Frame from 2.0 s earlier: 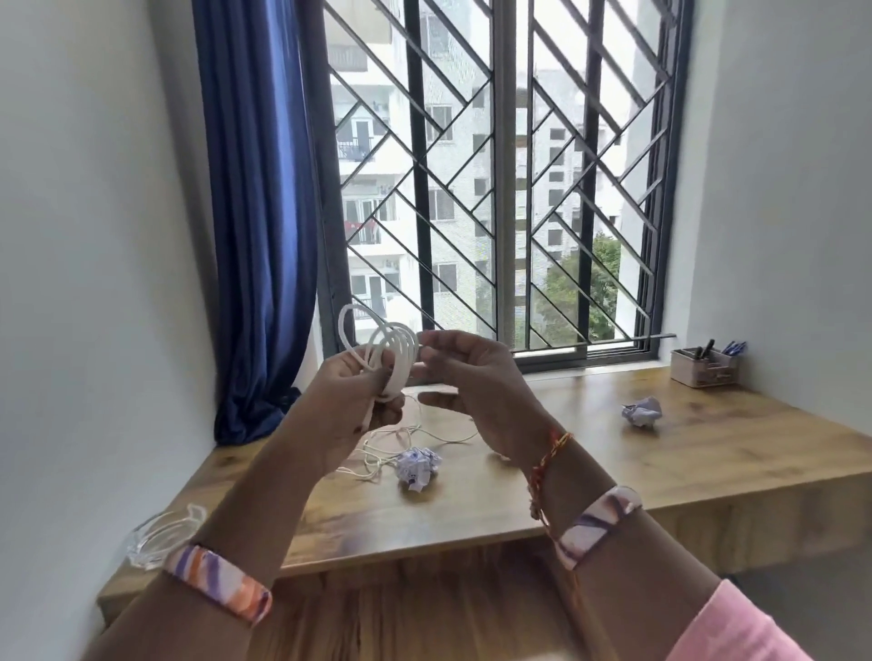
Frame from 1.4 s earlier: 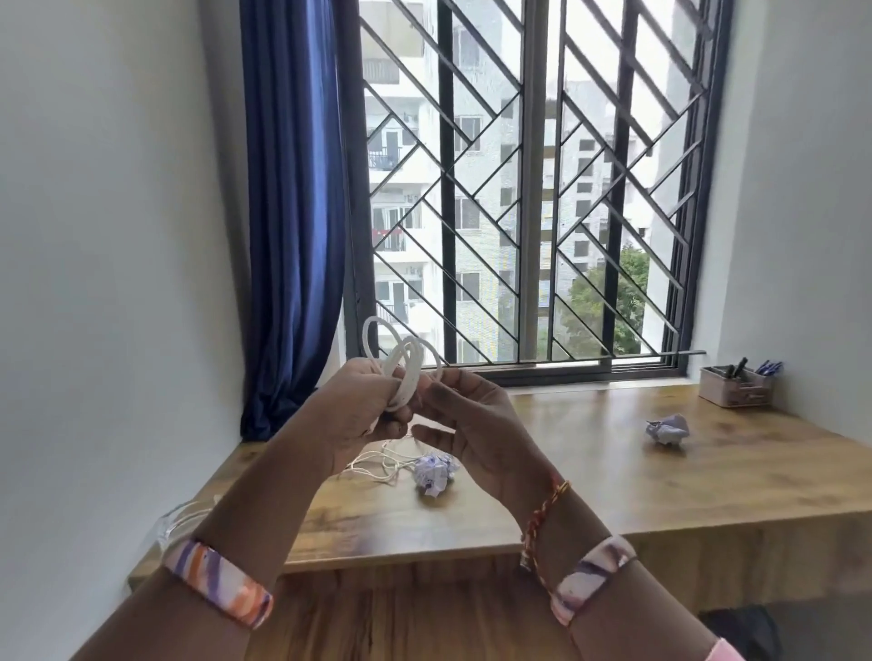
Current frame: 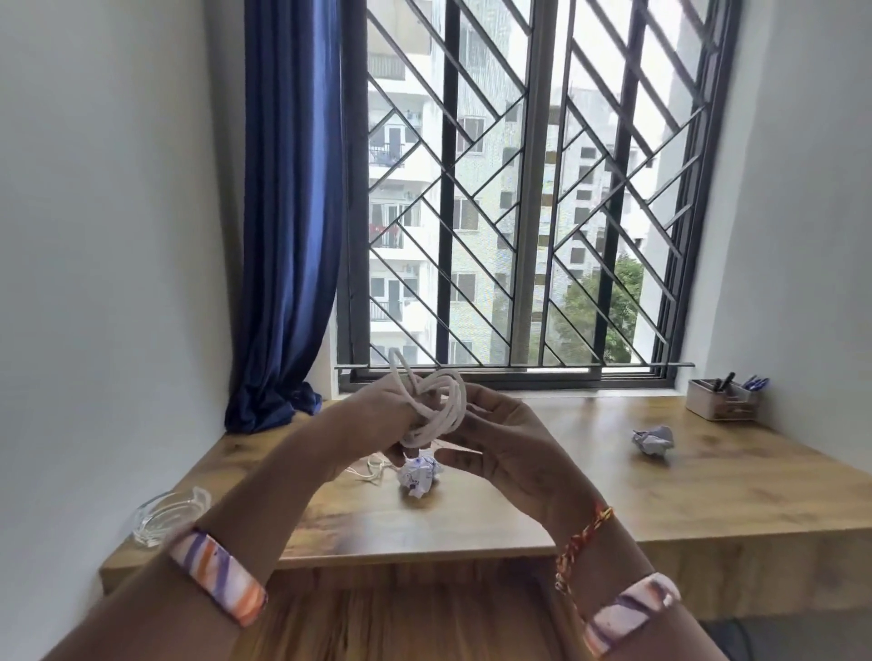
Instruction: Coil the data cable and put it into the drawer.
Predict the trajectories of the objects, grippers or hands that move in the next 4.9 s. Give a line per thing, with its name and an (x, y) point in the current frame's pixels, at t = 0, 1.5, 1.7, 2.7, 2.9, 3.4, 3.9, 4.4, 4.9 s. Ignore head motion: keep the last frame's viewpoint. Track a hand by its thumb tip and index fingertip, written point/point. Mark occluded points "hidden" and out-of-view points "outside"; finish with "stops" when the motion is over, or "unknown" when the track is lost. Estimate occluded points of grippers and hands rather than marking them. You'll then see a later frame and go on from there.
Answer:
white data cable: (432, 402) (346, 372) (378, 379) (383, 381) (369, 381) (391, 399) (368, 412) (364, 397) (369, 385)
left hand: (419, 421)/(439, 427) (340, 379)/(352, 372) (347, 370)/(358, 354) (383, 367)/(395, 358) (374, 365)/(390, 357) (393, 388)/(407, 392) (382, 415)/(392, 412) (359, 390)/(380, 392) (364, 369)/(371, 374)
right hand: (445, 417)/(429, 398) (415, 434)/(419, 445) (397, 413)/(400, 435) (374, 374)/(403, 344) (361, 380)/(358, 384) (396, 386)/(397, 379) (398, 427)/(373, 414) (410, 444)/(402, 442) (437, 437)/(428, 449)

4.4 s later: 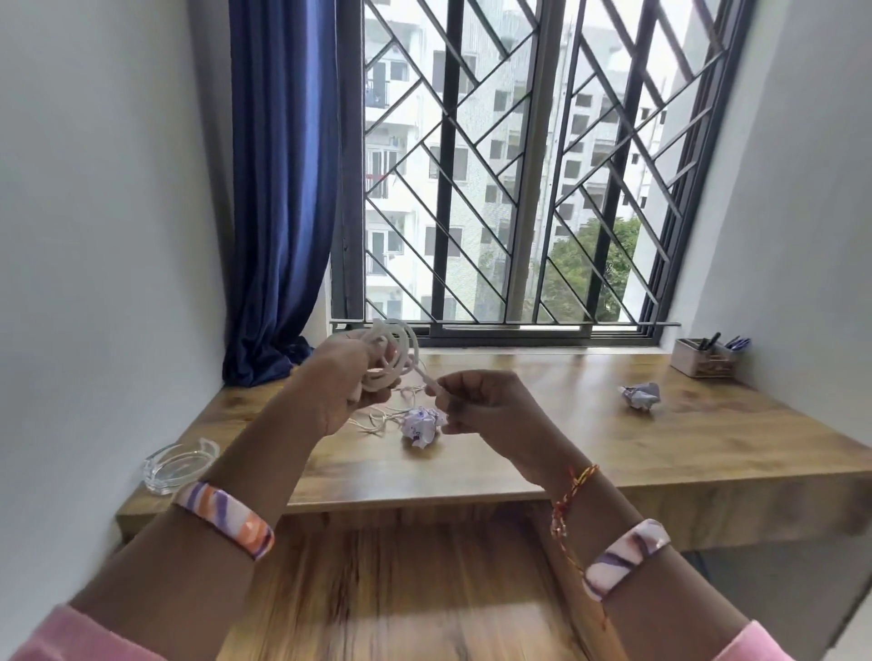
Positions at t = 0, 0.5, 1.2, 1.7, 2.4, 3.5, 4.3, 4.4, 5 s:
white data cable: (388, 354) (391, 342) (455, 337) (500, 344) (512, 348) (509, 356) (469, 343) (475, 348) (500, 337)
left hand: (381, 347)/(403, 349) (387, 326)/(395, 331) (464, 325)/(464, 334) (498, 353)/(507, 342) (511, 367)/(499, 354) (499, 356)/(484, 358) (472, 342)/(466, 352) (478, 345)/(472, 353) (490, 351)/(493, 356)
right hand: (434, 400)/(428, 398) (459, 393)/(450, 405) (460, 370)/(466, 395) (488, 312)/(509, 304) (501, 356)/(489, 346) (490, 349)/(488, 345) (467, 382)/(464, 352) (480, 367)/(482, 341) (509, 365)/(522, 366)

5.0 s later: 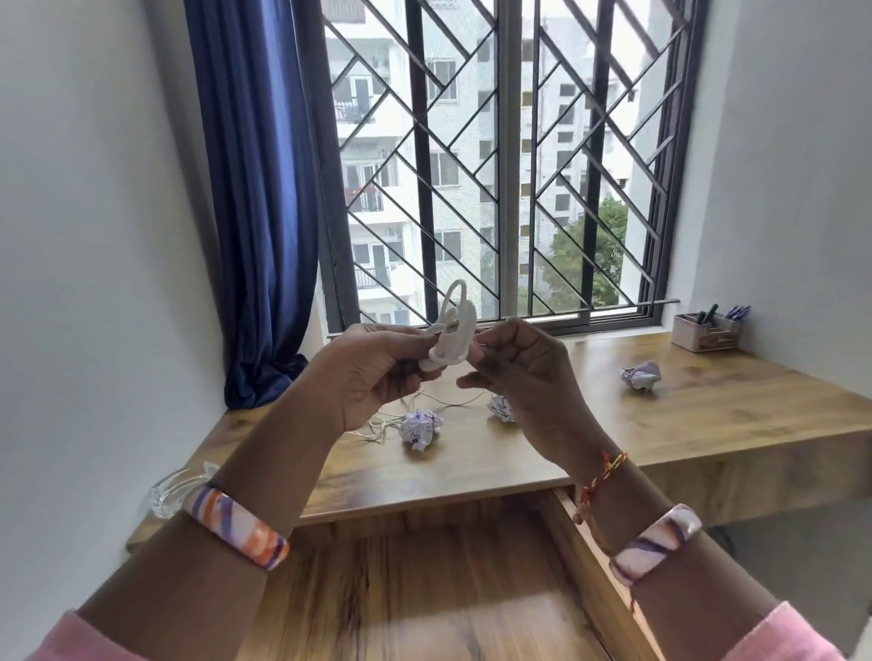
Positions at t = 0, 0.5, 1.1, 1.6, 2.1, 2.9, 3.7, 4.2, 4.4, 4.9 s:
white data cable: (454, 328) (467, 352) (489, 551) (528, 526) stops
white data cable: (373, 429) (373, 429) (373, 429) (373, 429) (373, 429) (373, 429) (283, 354) (303, 293) (274, 271) (334, 214)
left hand: (446, 343)/(451, 348) (456, 354)/(449, 359) (480, 563)/(483, 561) (522, 528)/(531, 546) (510, 515)/(503, 517) (352, 446)/(341, 412) (260, 358)/(266, 363) (267, 284)/(277, 301) (232, 272)/(243, 282) (321, 218)/(316, 195)
right hand: (461, 354)/(473, 354) (475, 373)/(481, 353) (505, 565)/(496, 548) (554, 606)/(545, 582) (541, 590)/(535, 573) (382, 480)/(387, 483) (378, 487)/(382, 481) (329, 278)/(322, 291) (348, 259)/(336, 262) (365, 162)/(341, 168)

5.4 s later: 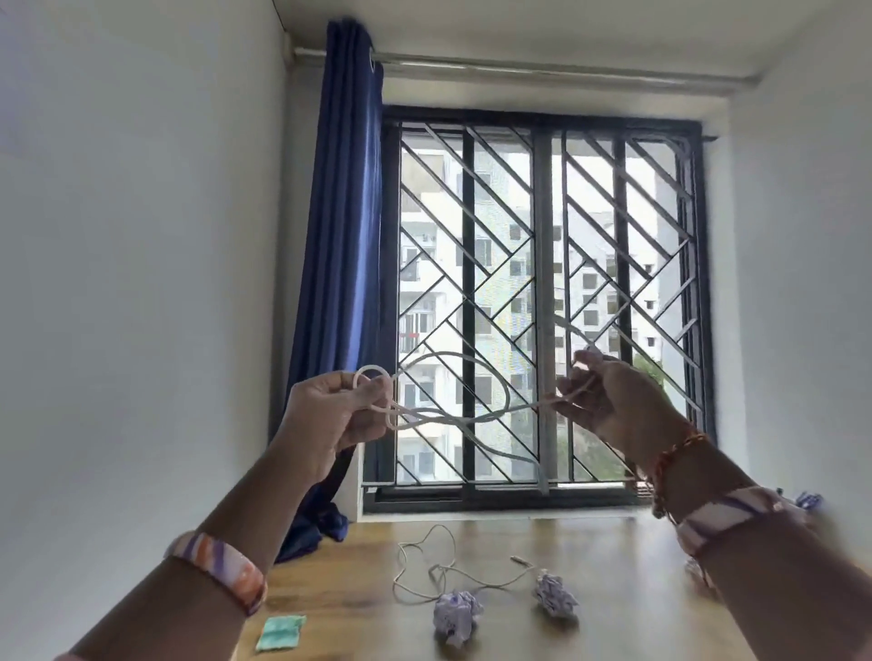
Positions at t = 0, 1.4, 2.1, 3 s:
white data cable: (454, 402) (396, 499) (566, 423) (460, 480)
left hand: (386, 384)/(384, 391) (382, 412)/(380, 420) (419, 501)/(390, 514) (437, 451)/(403, 454)
right hand: (574, 358)/(568, 358) (493, 494)/(532, 508) (607, 435)/(599, 451) (614, 530)/(610, 536)

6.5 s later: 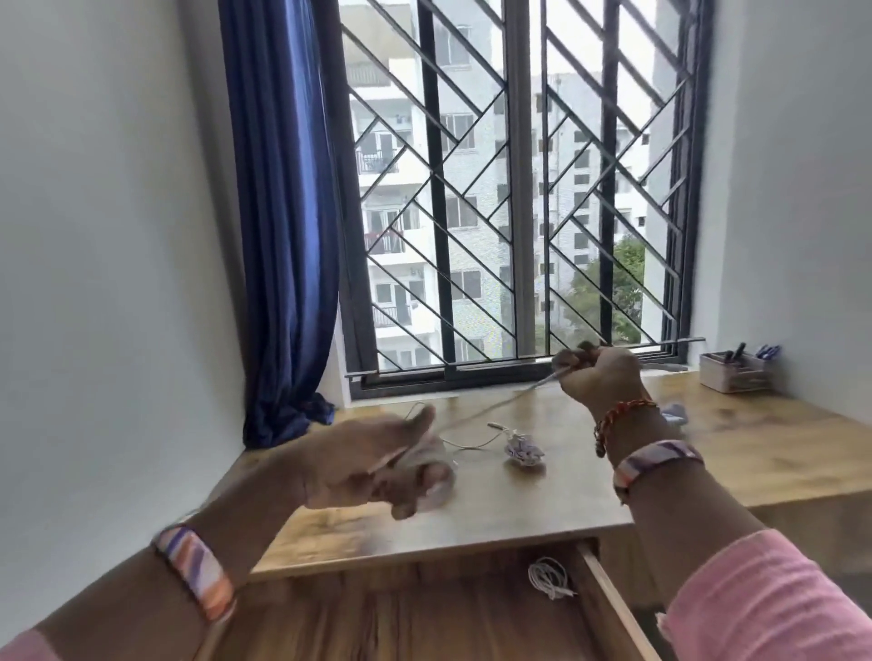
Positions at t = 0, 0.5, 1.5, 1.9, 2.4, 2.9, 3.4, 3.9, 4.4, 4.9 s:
white data cable: (433, 470) (401, 388) (466, 358) (451, 358) (409, 338) (378, 355) (412, 364) (479, 322) (527, 294) (537, 297)
left hand: (451, 415)/(458, 475) (420, 383)/(395, 418) (483, 325)/(497, 372) (465, 297)/(493, 363) (385, 289)/(398, 307) (355, 325)/(381, 355) (417, 291)/(442, 355) (513, 361)/(503, 356) (554, 324)/(547, 322) (533, 279)/(528, 226)
right hand: (579, 331)/(590, 352) (516, 303)/(502, 310) (451, 337)/(437, 315) (469, 317)/(439, 317) (441, 355)/(421, 358) (404, 437)/(398, 426) (399, 314)/(409, 324) (486, 288)/(507, 293) (550, 242)/(572, 256) (532, 232)/(521, 253)

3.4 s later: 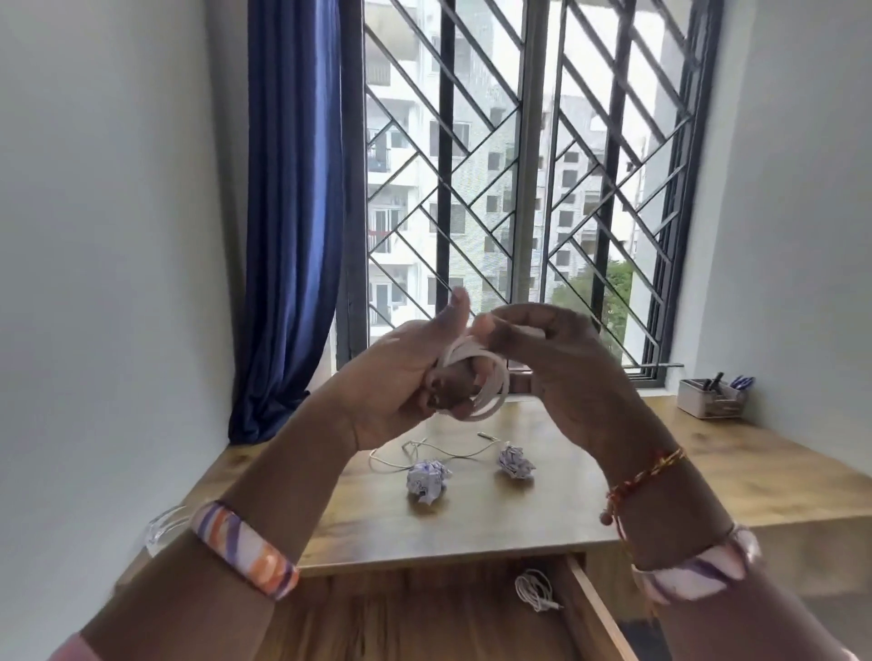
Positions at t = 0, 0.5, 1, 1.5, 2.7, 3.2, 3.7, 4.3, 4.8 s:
white data cable: (471, 379) (528, 341) (576, 319) (579, 321) (533, 345) (522, 367) (518, 377) (459, 407) (336, 420)
left hand: (484, 309)/(495, 372) (555, 381)/(548, 376) (600, 350)/(592, 347) (580, 305)/(576, 254) (532, 311)/(553, 314) (519, 331)/(502, 347) (524, 344)/(522, 349) (465, 386)/(455, 398) (342, 406)/(355, 412)
right hand: (466, 330)/(471, 340) (542, 310)/(558, 316) (603, 272)/(624, 288) (581, 260)/(565, 277) (541, 308)/(529, 316) (512, 374)/(528, 339) (505, 389)/(511, 379) (468, 407)/(463, 394) (343, 407)/(338, 398)

